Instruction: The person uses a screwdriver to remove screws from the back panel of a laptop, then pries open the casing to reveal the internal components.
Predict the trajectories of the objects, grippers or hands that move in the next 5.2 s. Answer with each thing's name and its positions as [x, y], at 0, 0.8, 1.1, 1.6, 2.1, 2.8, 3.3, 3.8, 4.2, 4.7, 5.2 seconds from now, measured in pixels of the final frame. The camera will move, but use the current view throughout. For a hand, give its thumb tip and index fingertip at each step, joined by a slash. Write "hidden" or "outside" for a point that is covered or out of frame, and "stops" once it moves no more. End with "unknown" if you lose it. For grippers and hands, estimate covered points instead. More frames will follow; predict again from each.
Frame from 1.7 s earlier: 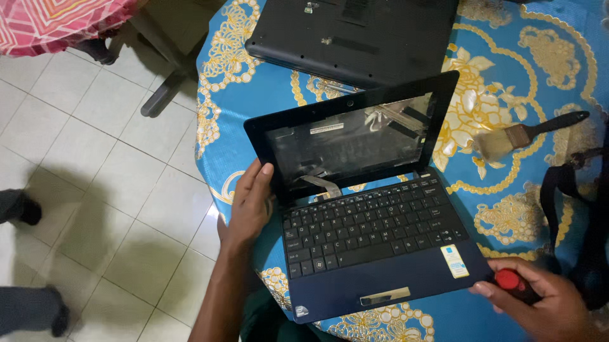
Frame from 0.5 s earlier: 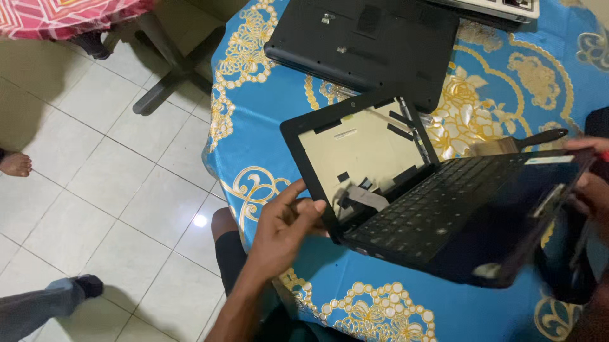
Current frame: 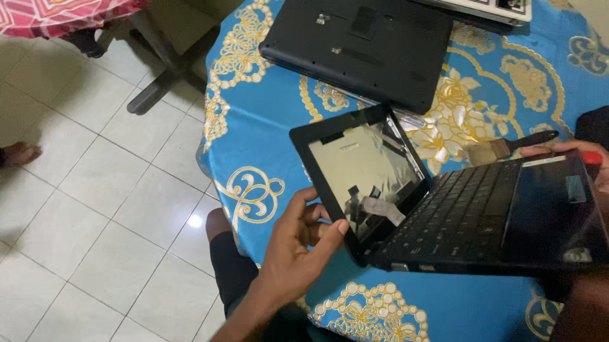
small black netbook: [433, 204] [422, 221] [412, 202] [378, 179] [372, 176] [371, 185] [370, 183] [373, 184] [380, 183] [377, 178] [372, 179]
black screwdriver with red cap: [602, 170] outside [564, 152] [488, 132] [467, 135] [446, 146] [444, 147] [472, 139] [576, 173] [497, 157] [467, 159]
left hand: [344, 224]/[335, 196] [344, 238]/[339, 224] [318, 228]/[329, 211] [301, 195]/[311, 172] [301, 190]/[303, 175] [321, 207]/[307, 192] [320, 209]/[308, 178] [317, 211]/[301, 173] [357, 247]/[351, 220] [344, 191]/[350, 176] [348, 194]/[353, 163]

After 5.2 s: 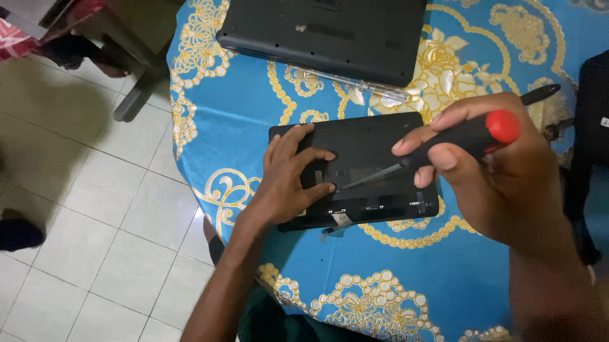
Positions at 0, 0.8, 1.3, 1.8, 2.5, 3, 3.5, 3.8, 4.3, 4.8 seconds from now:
black screwdriver with red cap: [438, 152] [425, 150] [404, 158] [402, 182] [410, 153] [405, 164] [385, 153] [389, 164] [382, 174] [413, 160]
left hand: [330, 190]/[331, 156] [331, 189]/[324, 174] [332, 188]/[325, 176] [334, 190]/[326, 179] stops
right hand: [435, 144]/[443, 129] [420, 147]/[424, 130] [388, 171]/[393, 120] [380, 195]/[391, 175] [409, 162]/[421, 118] [391, 175]/[416, 106] [395, 160]/[392, 89] [372, 177]/[401, 126] [402, 172]/[400, 132] [410, 168]/[450, 96]

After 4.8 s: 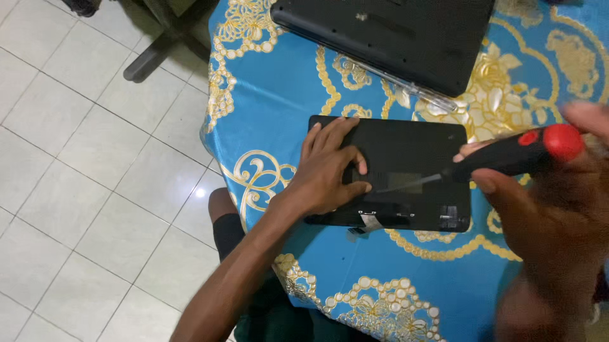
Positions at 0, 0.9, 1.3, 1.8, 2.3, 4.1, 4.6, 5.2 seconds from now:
black screwdriver with red cap: [481, 164] [487, 156] [471, 176] [484, 185] [482, 178] [494, 160] [558, 181] [499, 180]
left hand: [367, 187]/[360, 174] [365, 187]/[358, 175] [365, 186]/[358, 173] [367, 186]/[359, 174] [368, 188]/[362, 177] [369, 190]/[386, 186] [368, 190]/[384, 184] [371, 189]/[389, 181]
right hand: [474, 173]/[541, 104] [522, 150]/[570, 122] [494, 165]/[528, 153] [543, 202]/[525, 158] [545, 175]/[541, 133] [458, 173]/[458, 141] [565, 98]/[558, 94] [561, 157]/[526, 153]

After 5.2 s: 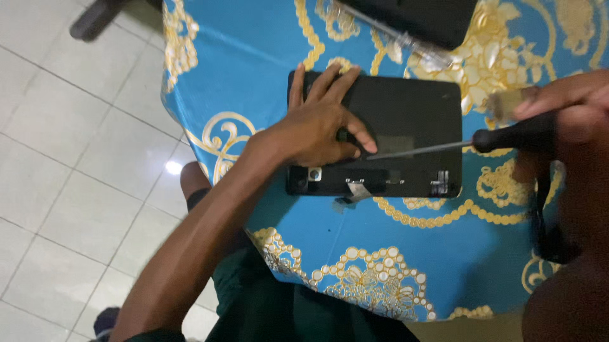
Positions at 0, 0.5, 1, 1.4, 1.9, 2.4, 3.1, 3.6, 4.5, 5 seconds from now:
black screwdriver with red cap: [500, 139] [505, 128] [511, 102] [509, 104] [498, 122] [498, 124] [503, 131] [494, 125] [505, 128] [497, 142]
left hand: [356, 154]/[376, 146] [352, 149]/[371, 144] [353, 149]/[370, 144] [353, 142]/[371, 139] [353, 144]/[371, 140] [352, 148]/[374, 141] stops
right hand: [578, 107]/[530, 108] [502, 116]/[501, 42] [492, 108]/[527, 28] [476, 110]/[538, 35] [504, 131]/[499, 76] [498, 128]/[537, 38] [549, 132]/[508, 50] [551, 116]/[536, 56] [484, 115]/[540, 79] [548, 121]/[535, 83]

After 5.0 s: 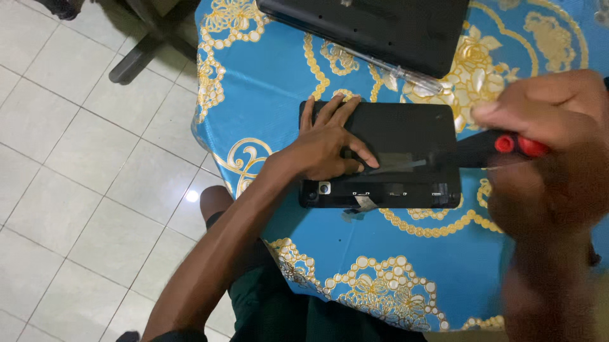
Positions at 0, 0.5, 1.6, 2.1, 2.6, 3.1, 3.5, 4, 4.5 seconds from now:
black screwdriver with red cap: [466, 154] [464, 144] [473, 152] [473, 146] [462, 142] [466, 150] [464, 143] [462, 147] [463, 152]
right hand: [502, 136]/[489, 107] [510, 144]/[496, 110] [507, 163]/[514, 109] [518, 151]/[510, 109] [485, 144]/[514, 106] [484, 160]/[507, 120] [466, 143]/[510, 102] [452, 144]/[504, 112] [462, 147]/[497, 125]

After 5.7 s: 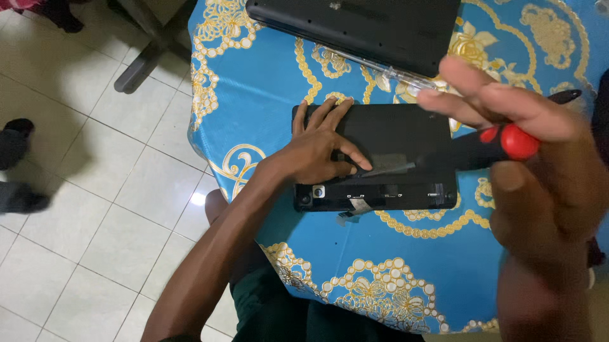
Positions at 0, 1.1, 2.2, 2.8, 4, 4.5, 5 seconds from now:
small black netbook: [374, 157] [371, 156] [371, 154] [372, 161] [374, 137] [370, 135] [379, 158]
black screwdriver with red cap: [452, 157] [407, 184] [397, 174] [386, 170] hidden hidden hidden
left hand: [351, 171]/[371, 167] [351, 165]/[364, 151] [279, 145]/[286, 122] [283, 158]/[285, 142] [295, 153]/[300, 141] [355, 176]/[360, 155] [372, 186]/[366, 189]
right hand: [497, 164]/[490, 92] [368, 191]/[368, 184] [357, 191]/[365, 173] [364, 193]/[362, 176] unknown

